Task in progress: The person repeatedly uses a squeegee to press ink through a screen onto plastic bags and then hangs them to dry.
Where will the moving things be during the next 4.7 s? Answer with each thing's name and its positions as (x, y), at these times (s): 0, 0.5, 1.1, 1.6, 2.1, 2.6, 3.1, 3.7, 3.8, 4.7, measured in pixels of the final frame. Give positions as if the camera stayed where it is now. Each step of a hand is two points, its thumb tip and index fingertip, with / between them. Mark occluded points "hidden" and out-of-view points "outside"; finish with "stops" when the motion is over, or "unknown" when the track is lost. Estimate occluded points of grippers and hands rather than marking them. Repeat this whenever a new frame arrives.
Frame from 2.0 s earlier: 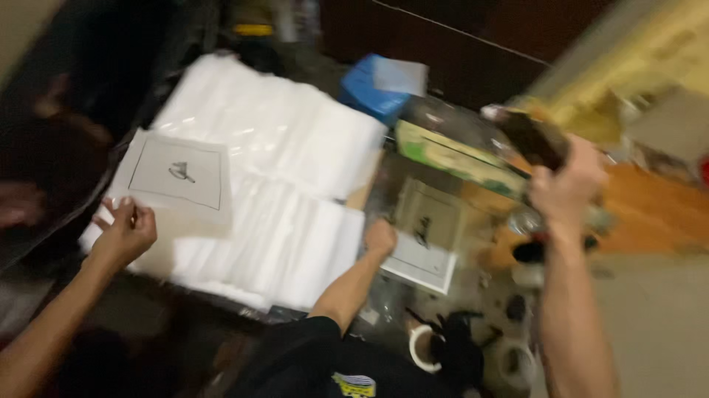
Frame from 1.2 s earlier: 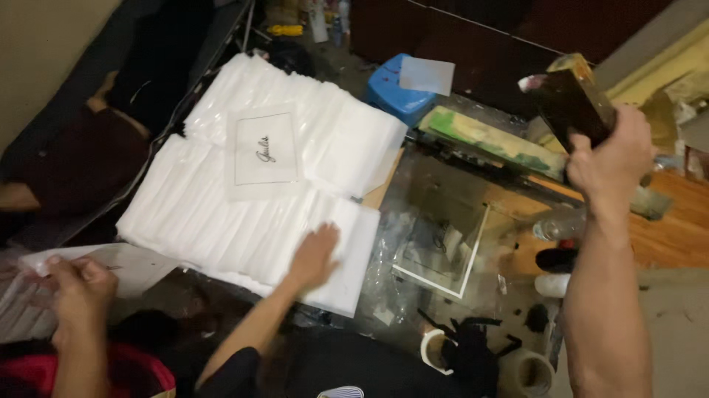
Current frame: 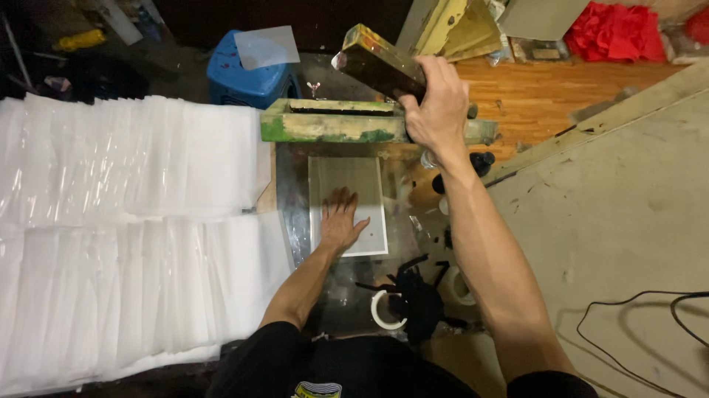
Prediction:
wooden squeegee: (393, 69) (364, 222) (341, 171) (348, 236) (341, 163) (368, 219) (399, 78) (400, 48) (398, 50) (392, 53)
wooden screen printing frame: (366, 124) (353, 181) (343, 199) (340, 197) (344, 201) (349, 185) (369, 131) (372, 115) stops
translucent plastic bag: (347, 206) hidden hidden hidden hidden hidden (343, 213) (98, 219) (56, 232) (109, 182)
left hand: (368, 218)/(356, 193) (346, 262)/(332, 250) (331, 277)/(330, 282) (335, 281)/(334, 276) (328, 287)/(333, 286) (337, 278)/(340, 266) (316, 216)/(314, 221) (86, 228)/(76, 235) (77, 231)/(51, 237) (367, 208)/(358, 187)
right hand: (406, 97)/(413, 65) (387, 232)/(375, 213) (350, 181)/(343, 171) (357, 251)/(352, 227) (351, 173)/(344, 154) (383, 233)/(372, 208) (412, 108)/(417, 67) (417, 82)/(424, 44) (419, 86)/(427, 50) (408, 78)/(415, 44)

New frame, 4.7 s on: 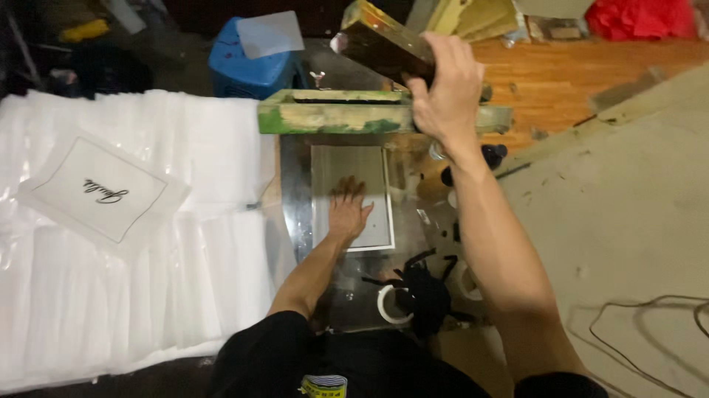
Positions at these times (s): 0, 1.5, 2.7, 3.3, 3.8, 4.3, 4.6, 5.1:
wooden squeegee: (397, 50) (363, 207) (344, 199) (366, 230) (403, 86) (404, 42) (413, 45) (403, 45)
wooden screen printing frame: (371, 115) (353, 185) (346, 188) (351, 186) (370, 134) (374, 104) (381, 104) (372, 110)
translucent plastic bag: (350, 197) hidden hidden hidden (352, 198) (116, 238) stops
translucent plastic bag: hidden hidden hidden hidden hidden hidden (262, 270) (350, 198)
left hand: (372, 205)/(363, 183) (331, 261)/(332, 278) (329, 272)/(331, 277) (329, 281)/(337, 275) (315, 208)/(314, 209) (71, 276)/(54, 287) (286, 285)/(279, 260) (378, 217)/(372, 194)
right hand: (414, 76)/(421, 40) (373, 217)/(364, 198) (357, 211)/(349, 194) (379, 241)/(372, 221) (422, 118)/(427, 77) (418, 67)/(434, 41) (424, 69)/(437, 32) (419, 77)/(432, 38)

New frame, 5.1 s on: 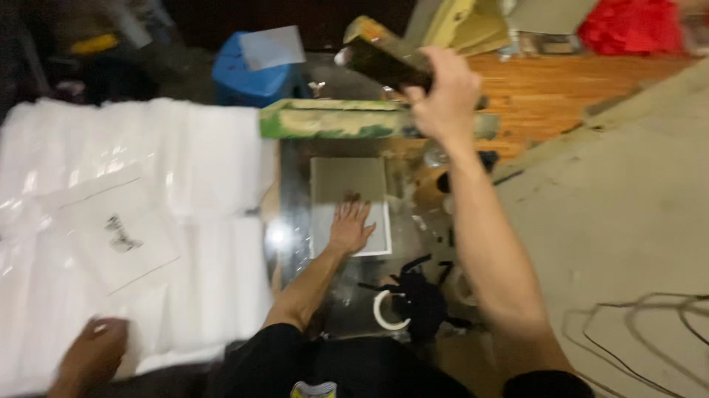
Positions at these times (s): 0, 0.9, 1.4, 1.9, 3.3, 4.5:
wooden squeegee: (393, 61) (392, 74) (350, 191) (337, 190) (354, 211) (393, 41)
wooden screen printing frame: (366, 121) (362, 131) (341, 199) (339, 195) (341, 201) (369, 108)
left hand: (375, 225)/(369, 202) (362, 216)/(350, 198) (307, 275)/(279, 254) (305, 275)/(296, 270) (308, 280)/(283, 293) (310, 219)/(310, 223)
right hand: (409, 90)/(419, 55) (407, 103)/(414, 62) (367, 193)/(351, 183) (349, 201)/(344, 192) (358, 220)/(354, 203) (408, 76)/(418, 42)

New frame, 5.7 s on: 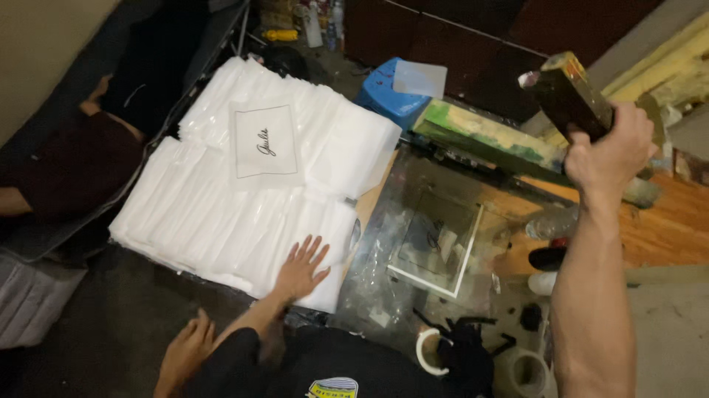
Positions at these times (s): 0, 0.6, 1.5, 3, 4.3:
wooden squeegee: (576, 102) (567, 111) (453, 249) (449, 176) (558, 128)
wooden screen printing frame: (515, 149) (514, 153) (458, 209) (439, 221) (504, 168)
translucent plastic bag: (319, 254) (437, 232) hidden hidden (355, 204)
left hand: (329, 269)/(328, 244) (454, 252)/(450, 226) (380, 257)/(389, 272) (357, 262)/(363, 270) (313, 212)/(314, 215)
right hand: (578, 136)/(605, 113) (576, 145)/(599, 115) (468, 264)/(467, 241) (447, 189)/(457, 170) (565, 158)/(586, 131)

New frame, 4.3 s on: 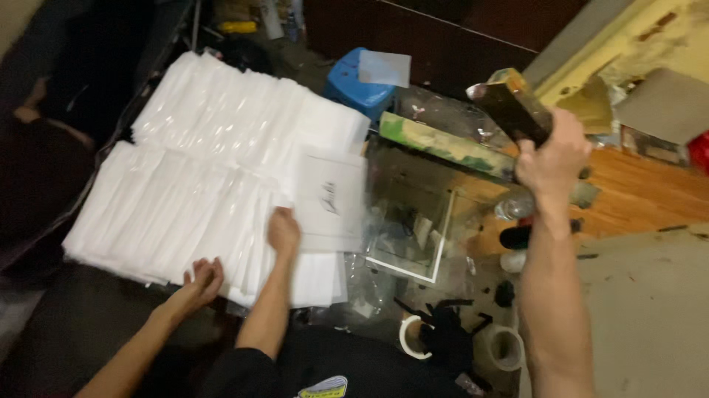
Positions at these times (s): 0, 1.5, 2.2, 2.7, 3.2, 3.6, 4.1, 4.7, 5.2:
wooden squeegee: (518, 111) (518, 105) (427, 173) (399, 251) (404, 215) (419, 186) (501, 156) (531, 101) (532, 100)
wooden screen printing frame: (471, 153) (469, 143) (407, 207) (406, 203) (406, 202) (408, 209) (453, 165) (469, 136) (472, 136)
translucent plastic bag: hidden (413, 217) hidden hidden hidden hidden (406, 225) (322, 190) (225, 165)
left hand: (287, 210)/(289, 213) (429, 250)/(433, 229) (360, 267)/(361, 261) (360, 259)/(353, 261) (360, 263)/(354, 269) (363, 258)/(355, 266) (380, 197)/(373, 180) (280, 207)/(282, 203) (323, 258)/(323, 236)
right hand: (527, 140)/(544, 112) (523, 133)/(540, 106) (425, 182)/(430, 169) (405, 271)/(406, 243) (414, 229)/(412, 209) (420, 200)/(424, 181) (509, 166)/(521, 158) (539, 139)/(556, 104) (540, 134)/(556, 102)

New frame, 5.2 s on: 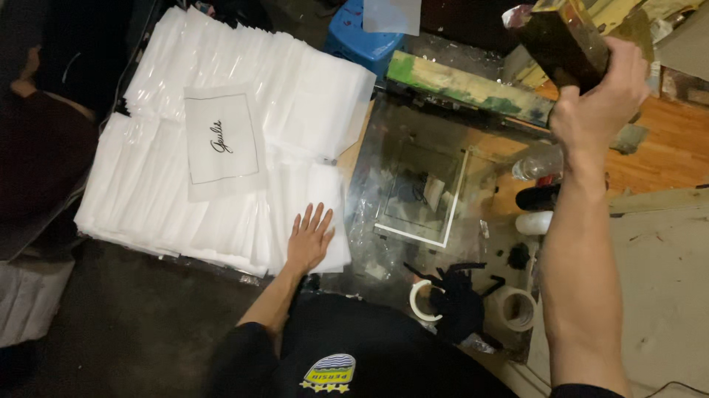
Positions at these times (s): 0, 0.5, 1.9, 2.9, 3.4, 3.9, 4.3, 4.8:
wooden squeegee: (567, 50) (564, 51) (439, 114) (425, 145) (450, 194) (542, 61) (554, 34) (545, 39)
wooden screen printing frame: (493, 97) (484, 92) (422, 174) (421, 167) (434, 157) (472, 107) (487, 89) (480, 92)
translucent plastic bag: (317, 218) (429, 176) hidden hidden hidden (413, 184) (243, 136) (246, 130)
left hand: (333, 232)/(332, 209) (445, 204)/(444, 179) (357, 224)/(367, 238) (357, 223)/(363, 233) (384, 228)/(383, 223) (377, 184)/(372, 199) (282, 191)/(276, 176) (353, 313)/(329, 304)
right hand: (575, 91)/(598, 51) (571, 94)/(598, 49) (438, 131)/(446, 106) (433, 154)/(432, 138) (458, 211)/(455, 185) (550, 98)/(571, 57) (566, 68)/(582, 37) (553, 72)/(575, 35)

